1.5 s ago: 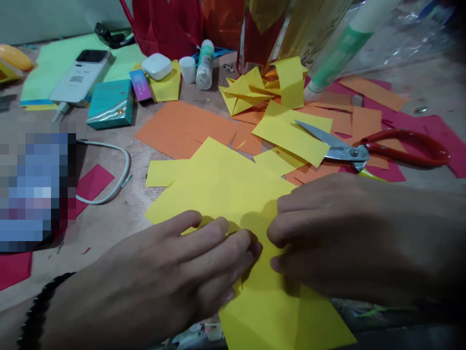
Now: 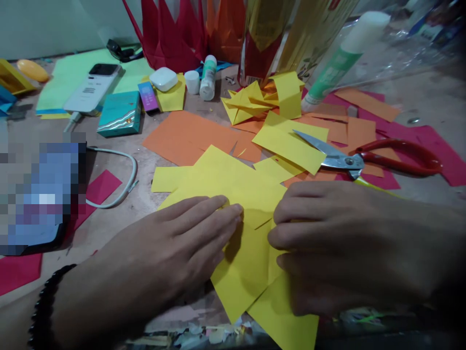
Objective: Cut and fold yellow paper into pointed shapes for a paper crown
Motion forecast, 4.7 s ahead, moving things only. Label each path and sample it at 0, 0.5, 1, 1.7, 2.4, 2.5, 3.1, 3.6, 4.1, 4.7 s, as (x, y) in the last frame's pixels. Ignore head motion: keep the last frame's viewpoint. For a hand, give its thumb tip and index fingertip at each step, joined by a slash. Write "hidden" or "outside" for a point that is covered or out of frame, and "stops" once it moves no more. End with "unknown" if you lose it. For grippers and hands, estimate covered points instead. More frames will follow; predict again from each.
small folded yellow paper piece: (251, 258) (250, 256) (253, 257) (246, 247) (245, 249) (245, 249) (245, 250) (245, 248) (245, 251) (241, 254)
left hand: (223, 251)/(238, 227) (222, 260)/(244, 233) (229, 258)/(251, 231) (219, 290)/(255, 271) (234, 298)/(271, 269) (232, 298)/(270, 268) (222, 285)/(259, 273) (236, 311)/(269, 265) (215, 311)/(259, 282) (205, 318)/(264, 277)

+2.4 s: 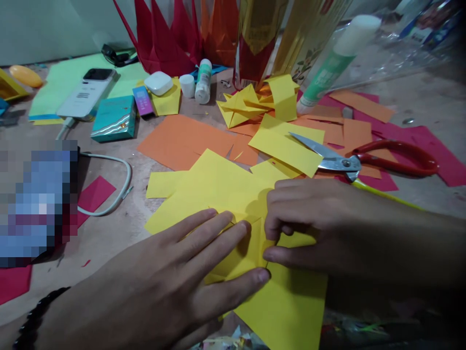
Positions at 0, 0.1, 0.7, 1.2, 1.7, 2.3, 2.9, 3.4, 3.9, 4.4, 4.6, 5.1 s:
small folded yellow paper piece: (242, 256) (242, 255) (242, 256) (242, 255) (242, 258) (238, 261) (241, 262) (240, 259) (241, 268) (242, 267) (242, 262) (247, 251)
left hand: (232, 309)/(269, 277) (229, 309)/(268, 275) (219, 294)/(257, 281) (233, 322)/(266, 272) (211, 323)/(257, 290) (201, 331)/(262, 285) (208, 332)/(259, 286) (207, 325)/(254, 284) (209, 333)/(262, 300) (207, 330)/(262, 295) (208, 330)/(261, 288) (221, 286)/(237, 240)
right hand: (270, 254)/(278, 247) (270, 251)/(282, 247) (266, 243)/(272, 240) (266, 248)/(275, 247) (283, 256)/(270, 250) (258, 246)/(258, 245) (278, 249)/(272, 248) unknown

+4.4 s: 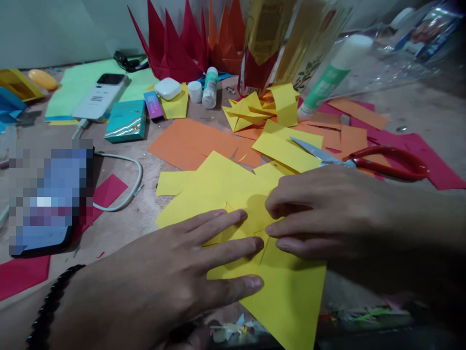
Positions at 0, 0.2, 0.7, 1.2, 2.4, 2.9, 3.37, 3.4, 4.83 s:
small folded yellow paper piece: (246, 261) (246, 256) (251, 245) (252, 257) (254, 259) (254, 258) (260, 261) (260, 261) (262, 256)
left hand: (213, 317)/(264, 286) (215, 316)/(264, 280) (228, 276)/(242, 236) (220, 254)/(238, 239) (218, 271)/(232, 258) (220, 274)/(231, 259) (223, 262)/(253, 240) (224, 262)/(253, 239) (231, 267)/(255, 230)
right hand: (281, 239)/(273, 235) (282, 237)/(281, 238) (286, 292)/(315, 250) (267, 222)/(264, 209) unknown

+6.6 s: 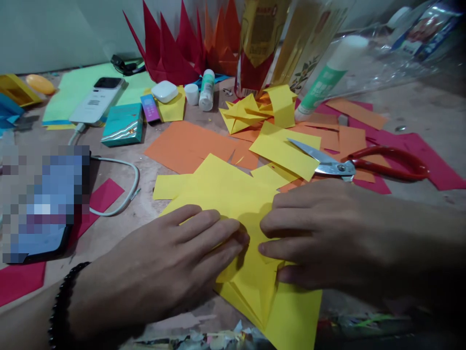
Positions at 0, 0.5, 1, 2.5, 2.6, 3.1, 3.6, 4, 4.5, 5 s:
small folded yellow paper piece: (255, 269) (253, 271) (246, 269) (245, 259) (246, 260) (240, 230) (235, 224) (233, 229) (231, 232) (243, 255)
left hand: (230, 261)/(246, 244) (229, 267)/(251, 253) (228, 261)/(245, 245) unknown
right hand: (275, 269)/(279, 260) (278, 264)/(298, 272) (264, 262)/(265, 269) (276, 269)/(284, 273) (275, 274)/(281, 270) (267, 249)/(277, 254) (263, 245)/(262, 235) (262, 248)/(260, 239) (260, 247)/(266, 250) (259, 265)/(291, 280)

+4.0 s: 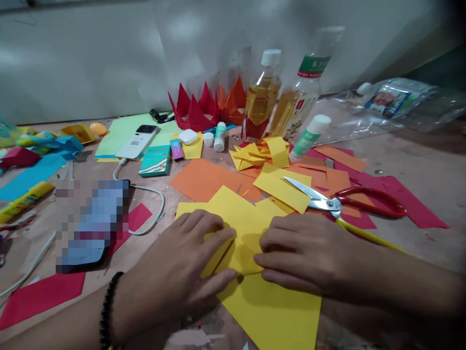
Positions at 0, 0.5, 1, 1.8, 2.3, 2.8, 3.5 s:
small folded yellow paper piece: (240, 253) (239, 255) (249, 274) (233, 310) (249, 268) (246, 279) (250, 270)
left hand: (228, 260)/(235, 244) (237, 263)/(237, 261) (250, 262)/(245, 301) (252, 345)/(232, 323) (240, 283)/(247, 279) (239, 296)/(230, 291) (238, 273)/(237, 281)
right hand: (265, 271)/(263, 264) (262, 268)/(268, 273) (261, 284)/(288, 300) (278, 326)/(260, 328) unknown

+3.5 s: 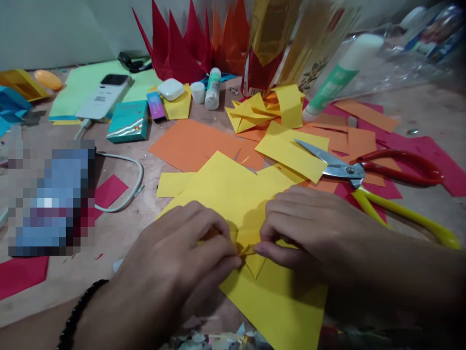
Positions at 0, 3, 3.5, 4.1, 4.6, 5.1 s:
small folded yellow paper piece: (249, 249) hidden (245, 244) (259, 273) (267, 303) (265, 90)

